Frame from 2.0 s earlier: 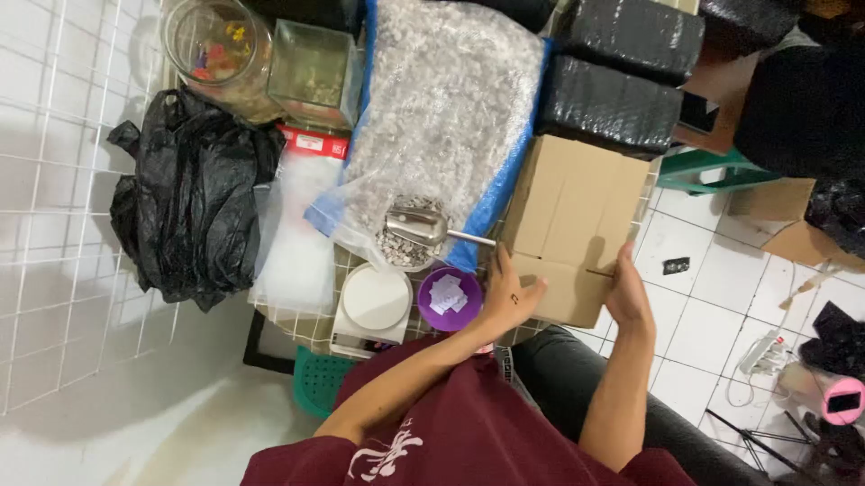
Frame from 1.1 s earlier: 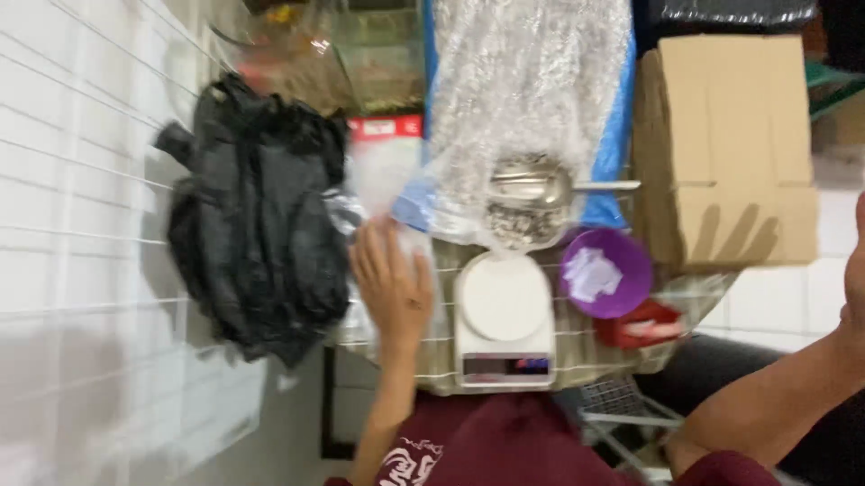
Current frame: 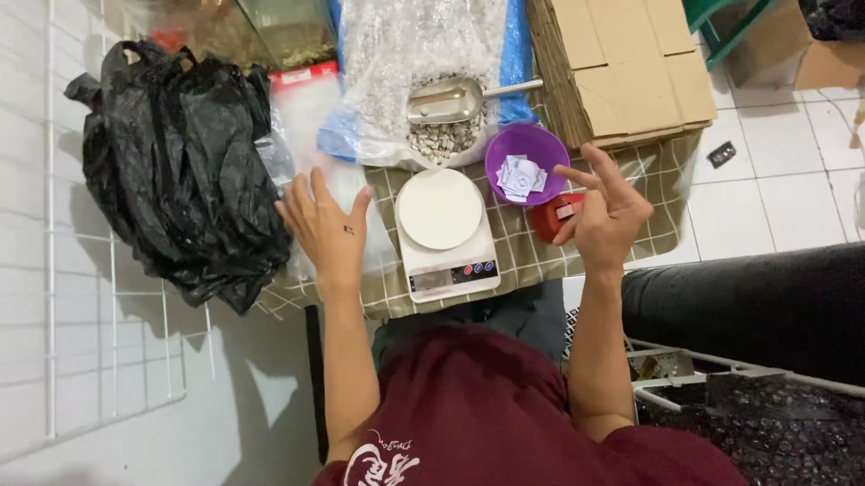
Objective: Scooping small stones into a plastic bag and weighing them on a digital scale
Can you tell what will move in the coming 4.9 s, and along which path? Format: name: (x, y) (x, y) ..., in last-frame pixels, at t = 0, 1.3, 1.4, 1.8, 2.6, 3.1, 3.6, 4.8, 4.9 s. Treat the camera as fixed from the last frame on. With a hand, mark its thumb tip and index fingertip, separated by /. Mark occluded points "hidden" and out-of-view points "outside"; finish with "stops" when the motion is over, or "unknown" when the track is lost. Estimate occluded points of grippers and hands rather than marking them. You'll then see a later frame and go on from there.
small clear plastic bag: (338, 216) (445, 78) (440, 97) (431, 60) (427, 66) (398, 80) (403, 49) (364, 55) (365, 50)
left hand: (371, 192)/(316, 174) (429, 73)/(428, 57) (424, 69)/(422, 58) (397, 69)/(399, 69) (389, 81)/(387, 58) (376, 72)/(370, 51) (378, 69)/(377, 43) (379, 78)/(302, 53) (381, 81)/(319, 56)
right hand: (591, 193)/(589, 146) (466, 78)/(465, 78) (464, 73)/(466, 74) (467, 31)/(473, 54) (506, 219)/(529, 105) (457, 227)/(455, 152) (415, 346)/(379, 330) (417, 62)/(434, 44) (437, 44)/(421, 51)

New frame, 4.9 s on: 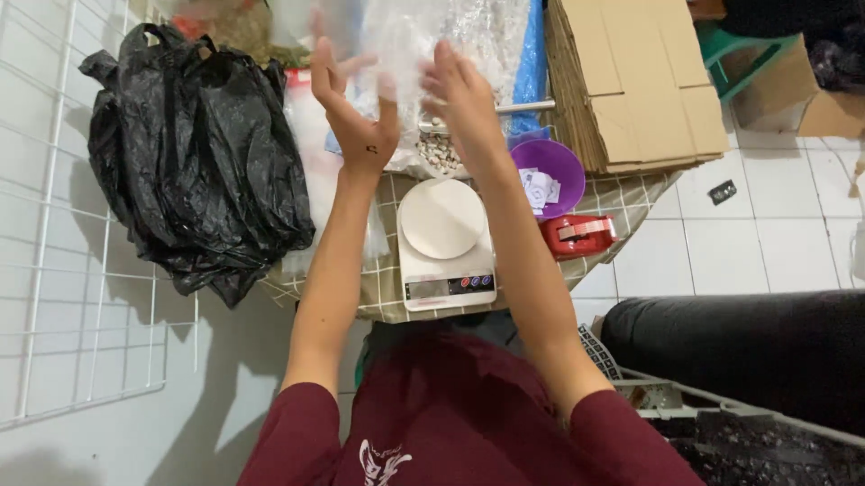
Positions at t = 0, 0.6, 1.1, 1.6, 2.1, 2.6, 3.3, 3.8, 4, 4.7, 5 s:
small clear plastic bag: (372, 47) (427, 50) (435, 35) (432, 65) (424, 67) (426, 74) (449, 53) (432, 61) (427, 64) stops
left hand: (386, 79)/(325, 48) (475, 117)/(450, 87) (427, 88)/(433, 79) (416, 82)/(429, 85) (397, 87)/(412, 78) (398, 84)/(378, 104) (426, 83)/(415, 66) (413, 80)/(400, 68) (387, 79)/(393, 67) (390, 99)/(378, 66) (419, 106)/(413, 70)
right hand: (444, 47)/(428, 55) (445, 95)/(459, 83) (487, 64)/(462, 81) (456, 79)/(450, 81) (459, 76)/(451, 81) (463, 74)/(449, 89) (467, 74)/(467, 83) (452, 78)/(464, 68) (444, 90)/(455, 79) (475, 74)/(470, 59) (446, 99)/(459, 66)

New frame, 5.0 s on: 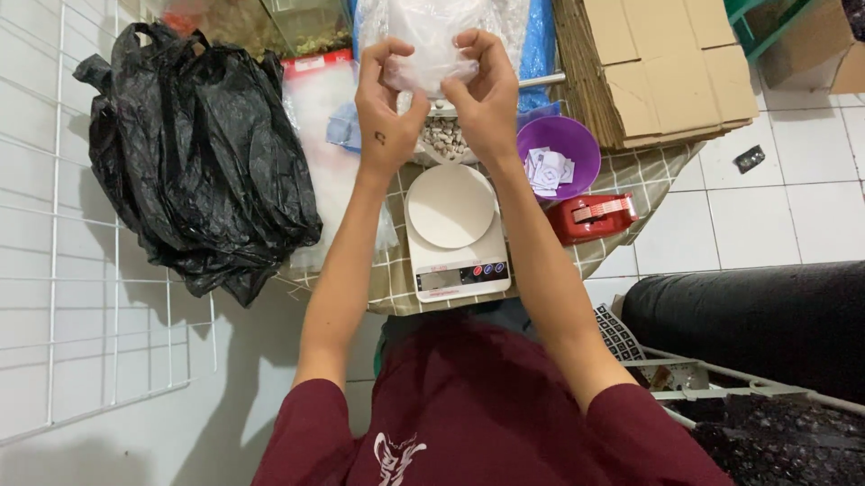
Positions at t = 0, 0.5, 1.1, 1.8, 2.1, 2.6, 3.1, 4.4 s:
small clear plastic bag: (430, 49) (425, 48) (431, 50) (438, 59) (441, 64) (422, 85) (429, 79) (436, 68)
left hand: (418, 90)/(409, 51) (402, 73)/(398, 61) (395, 65)/(394, 71) (420, 72)/(412, 74) (428, 74)/(427, 67) (397, 86)/(391, 58) (392, 82)/(389, 49) (402, 91)/(405, 85)
right hand: (446, 81)/(457, 44) (456, 63)/(470, 53) (467, 58)/(470, 46) (481, 53)/(478, 39) (486, 62)/(474, 44) (446, 85)/(456, 81) (483, 62)/(491, 70) (469, 47)/(479, 54)

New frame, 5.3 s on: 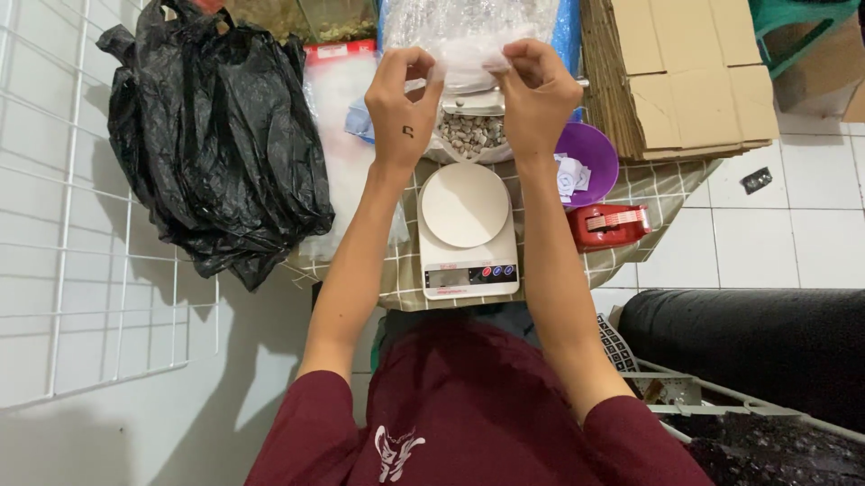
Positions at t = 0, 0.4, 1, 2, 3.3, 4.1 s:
small clear plastic bag: (464, 59) (451, 76) (447, 77) (462, 62) (460, 44) (456, 51)
left hand: (439, 65)/(433, 70) (428, 86)/(409, 83) (409, 78)/(400, 35) (444, 76)/(436, 59) (422, 72)/(426, 80) (439, 76)/(403, 72)
right hand: (491, 57)/(506, 47) (471, 82)/(491, 48) (495, 64)/(508, 29) (488, 66)/(502, 60) (497, 56)/(501, 36) (495, 49)/(503, 68)

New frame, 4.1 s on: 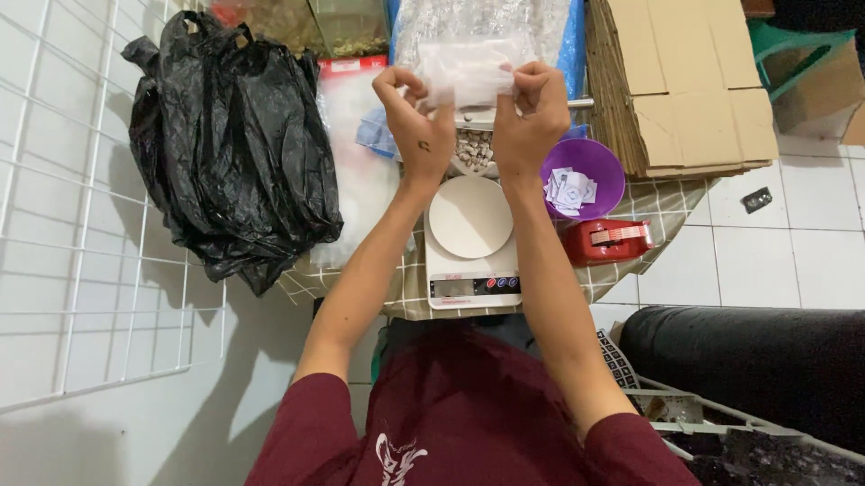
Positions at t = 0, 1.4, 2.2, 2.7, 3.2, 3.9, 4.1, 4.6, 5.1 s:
small clear plastic bag: (466, 70) (460, 78) (440, 81) (440, 89) (448, 88) (441, 94) (440, 93) (450, 109) (449, 97)
metal scoop: (477, 112) (477, 112) (477, 112) (477, 112) (477, 112) (477, 112) (477, 112) (477, 112) (517, 103)
left hand: (449, 93)/(415, 88) (455, 101)/(458, 81) (412, 77)/(468, 56) (430, 71)/(461, 65) (430, 70)/(408, 29) (420, 82)/(443, 54) (421, 76)/(438, 54) (434, 77)/(446, 77) (426, 76)/(446, 58)
right hand: (504, 69)/(511, 87) (487, 86)/(482, 80) (478, 95)/(482, 83) (456, 100)/(452, 100) (447, 103)/(452, 100) (423, 120)/(440, 105) (428, 116)/(439, 96) (563, 96)/(547, 70) (574, 114)/(566, 101)

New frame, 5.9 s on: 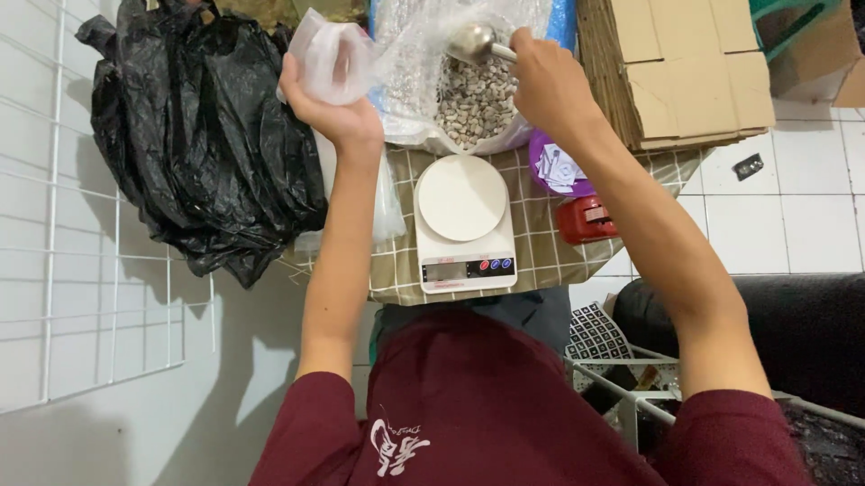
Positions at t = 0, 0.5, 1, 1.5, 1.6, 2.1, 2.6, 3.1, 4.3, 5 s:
small clear plastic bag: (334, 61) (340, 61) (352, 61) (388, 55) (396, 58) (395, 52) (427, 55) (444, 55) (403, 51) (424, 53)
metal scoop: (470, 42) (452, 49) (478, 81) (540, 80) (531, 81) (506, 87) (550, 71) (541, 60) (483, 130) (502, 119)
left hand: (287, 63)/(301, 42) (295, 61)/(301, 35) (310, 55)/(323, 38) (346, 43)/(367, 20) (357, 43)/(380, 24) (344, 44)/(362, 23) (377, 45)/(408, 25) (397, 43)/(413, 28) (355, 44)/(388, 21) (379, 40)/(413, 19)
right hand: (524, 72)/(520, 61) (472, 48)/(479, 50) (521, 77)/(526, 68) (583, 60)/(627, 91) (568, 60)/(624, 83) (566, 66)/(576, 100) (616, 64)/(602, 92) (605, 39)/(646, 80) (488, 159)/(515, 174) (519, 164)/(526, 167)

